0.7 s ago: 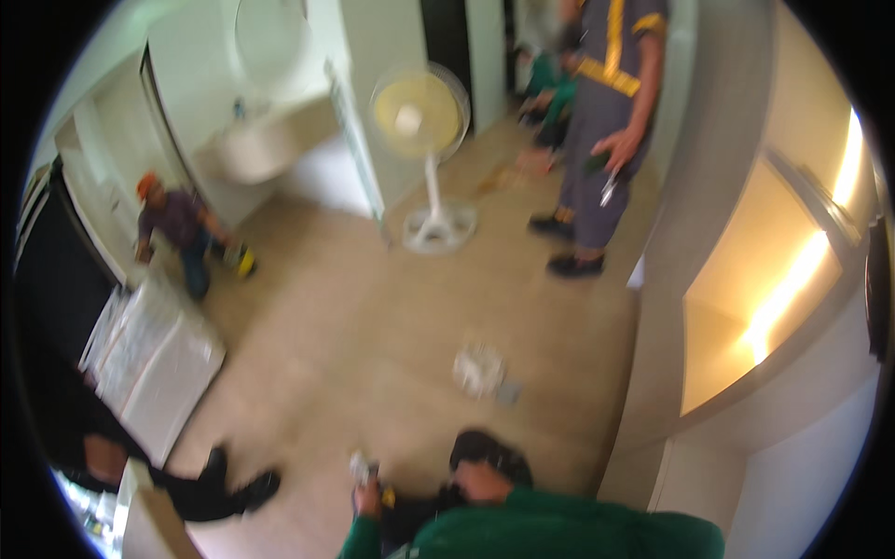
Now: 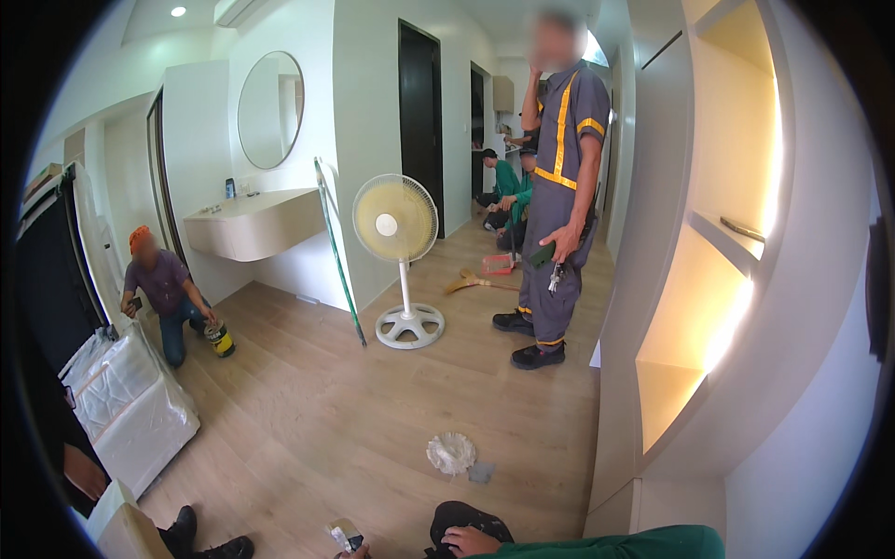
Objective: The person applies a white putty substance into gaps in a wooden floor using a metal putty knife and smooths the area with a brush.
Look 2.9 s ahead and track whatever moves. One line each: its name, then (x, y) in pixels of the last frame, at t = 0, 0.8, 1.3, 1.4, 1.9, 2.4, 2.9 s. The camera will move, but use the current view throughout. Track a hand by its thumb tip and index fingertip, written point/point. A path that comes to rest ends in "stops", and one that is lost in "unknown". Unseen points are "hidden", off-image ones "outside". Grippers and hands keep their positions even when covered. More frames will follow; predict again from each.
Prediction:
right hand: (453, 549)/(445, 542) (451, 545)/(445, 539) (451, 545)/(444, 540) (450, 546)/(443, 540) (450, 544)/(443, 538) (448, 540)/(442, 533) (448, 500)/(448, 476)

